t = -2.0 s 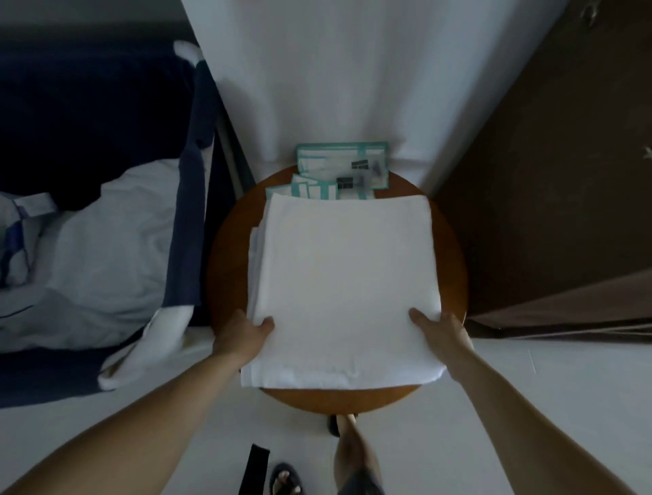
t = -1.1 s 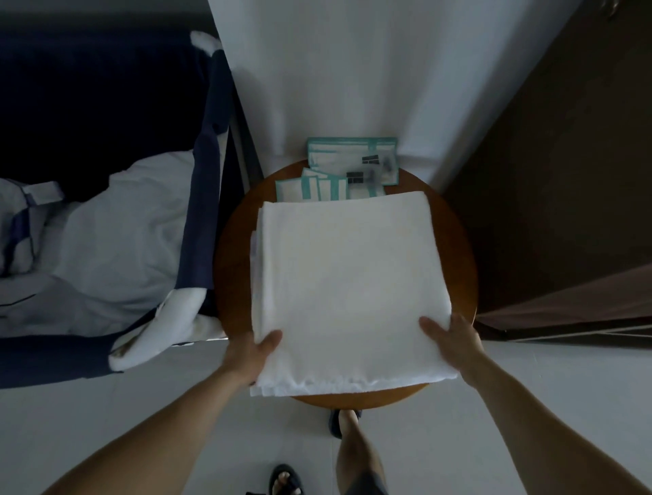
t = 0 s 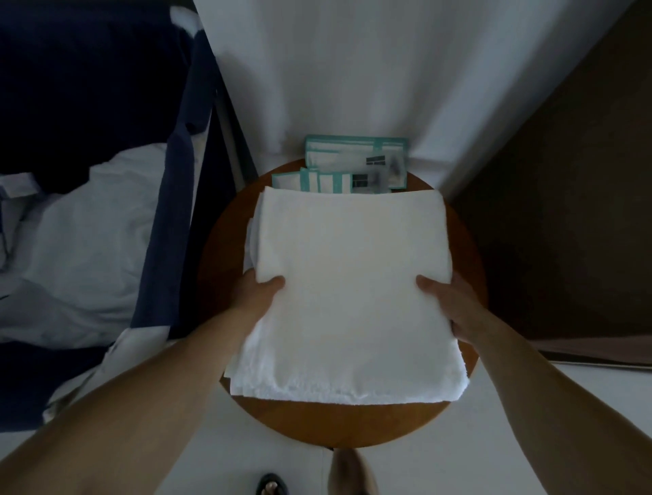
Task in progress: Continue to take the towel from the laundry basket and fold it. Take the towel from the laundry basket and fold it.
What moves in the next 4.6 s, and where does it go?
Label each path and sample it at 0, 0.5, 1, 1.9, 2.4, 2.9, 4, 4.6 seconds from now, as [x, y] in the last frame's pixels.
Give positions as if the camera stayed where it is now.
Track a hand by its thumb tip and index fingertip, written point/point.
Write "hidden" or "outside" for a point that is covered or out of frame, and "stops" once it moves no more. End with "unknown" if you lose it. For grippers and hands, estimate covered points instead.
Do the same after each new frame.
stack of folded white towels: [350, 294] [354, 291] [344, 306] [348, 295] [350, 257] [258, 352] stops
loose white towel: [97, 240] [97, 240] [97, 240] [97, 240] [97, 240] [97, 240] [97, 240] [135, 233]
left hand: [284, 277]/[269, 275] [289, 280]/[275, 269] [268, 283]/[262, 269] [277, 274]/[260, 271] [273, 238]/[264, 221] [316, 274]/[307, 244] [10, 216]/[24, 202] [57, 254]/[61, 236]
right hand: [413, 279]/[420, 267] [413, 284]/[423, 267] [418, 279]/[421, 259] [417, 296]/[427, 292] [413, 256]/[422, 243] [375, 272]/[382, 245] [82, 225]/[92, 176] [143, 257]/[146, 254]

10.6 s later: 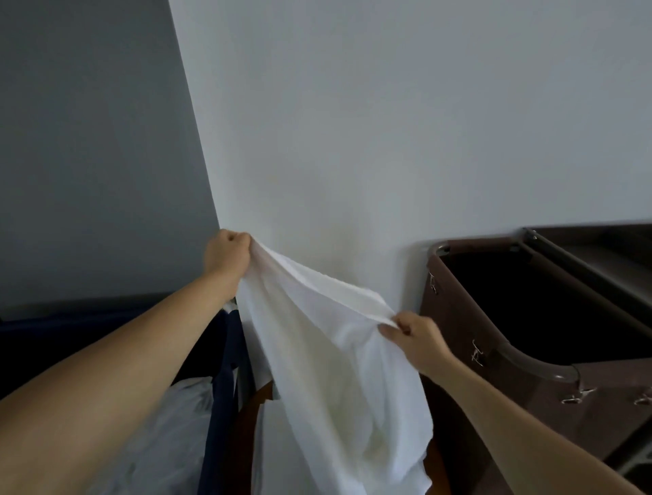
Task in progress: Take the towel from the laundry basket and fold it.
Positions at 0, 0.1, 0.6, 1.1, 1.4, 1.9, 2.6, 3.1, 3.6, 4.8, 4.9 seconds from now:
loose white towel: [348, 378] [347, 381] [347, 412] [359, 410] [351, 410] [346, 410] [336, 406] [334, 403] [361, 403] [364, 414] [362, 411]
left hand: [245, 240]/[249, 245] [259, 266]/[255, 263] [341, 306]/[335, 302] [332, 365]/[343, 313] [349, 318]/[343, 312] [345, 341]/[347, 336] [329, 283]/[332, 316] [317, 320]/[300, 328] [350, 285]/[352, 298] [367, 322]/[358, 326] [358, 316]/[351, 325]
right hand: [380, 328]/[396, 341] [377, 301]/[392, 312] [353, 366]/[356, 332] [360, 341]/[360, 322] [372, 363]/[373, 337] [399, 317]/[385, 308] [370, 370]/[373, 348] [375, 332]/[393, 351] [371, 345]/[375, 303] [358, 313]/[363, 314] [363, 319]/[369, 318]

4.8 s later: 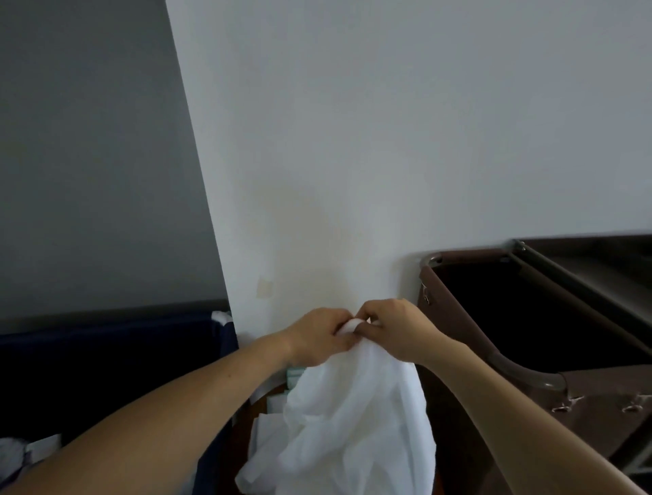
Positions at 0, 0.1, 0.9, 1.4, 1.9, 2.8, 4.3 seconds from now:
loose white towel: [357, 424] [354, 421] [350, 464] [354, 474] [364, 464] [345, 422] [377, 285]
left hand: [359, 332]/[351, 336] [351, 326]/[344, 335] [330, 388]/[327, 386] [380, 466]/[355, 441] [328, 458]/[326, 449] [352, 318]/[362, 321] [359, 212]/[362, 207]
right hand: [350, 323]/[356, 324] [355, 328]/[361, 328] [355, 351]/[361, 355] [354, 362]/[358, 374] [383, 374]/[378, 360] [353, 323]/[359, 315] [372, 58]/[365, 82]

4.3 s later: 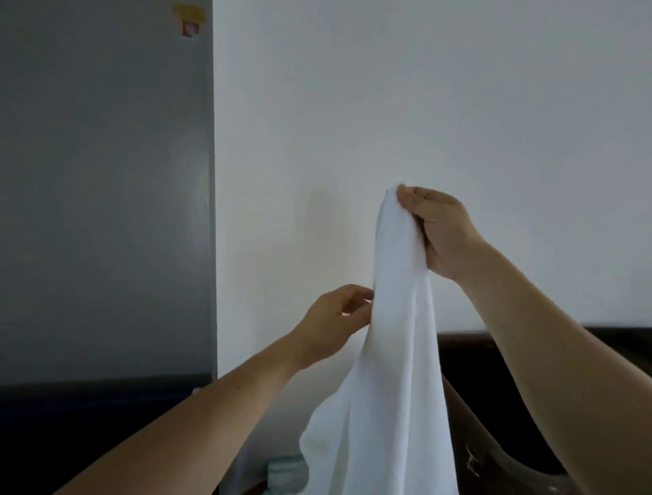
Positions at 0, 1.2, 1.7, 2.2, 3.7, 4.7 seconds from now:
loose white towel: [395, 378] [393, 366] [401, 374] [404, 375] [389, 409] [378, 423]
left hand: [375, 304]/[376, 299] [365, 355]/[357, 363] [368, 382]/[357, 384] [343, 383]/[342, 401] [294, 380]/[295, 374] [323, 388]/[319, 390]
right hand: [394, 190]/[389, 207] [407, 189]/[404, 201] [420, 190]/[416, 204] [435, 189]/[433, 205] [471, 236]/[469, 246] [416, 277]/[420, 288]

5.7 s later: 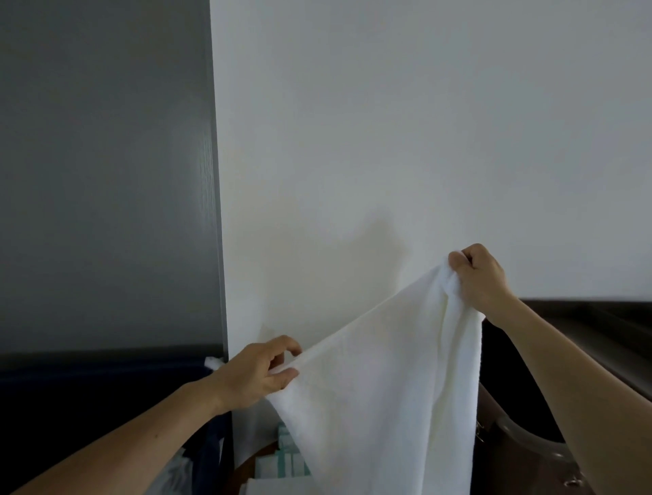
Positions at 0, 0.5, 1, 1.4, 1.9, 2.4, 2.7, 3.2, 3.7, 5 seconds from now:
loose white towel: [387, 398] [362, 400] [368, 408] [358, 439] [356, 426] [376, 321] [366, 327] [349, 323] [331, 342] [342, 385]
left hand: [300, 372]/[302, 365] [256, 314]/[260, 323] [320, 301]/[326, 322] [346, 329]/[367, 340] [361, 329]/[362, 325] [363, 144]/[378, 150] [369, 174]/[380, 179] [301, 176]/[314, 173] [285, 194]/[291, 195] [327, 253]/[339, 254]
right hand: [456, 258]/[465, 272] [462, 263]/[471, 278] [387, 292]/[391, 302] [361, 324]/[362, 342] [367, 328]/[350, 339] [392, 237]/[379, 223] [398, 244]/[391, 231] [435, 301]/[436, 271] [448, 311]/[448, 313] [403, 348]/[406, 333]

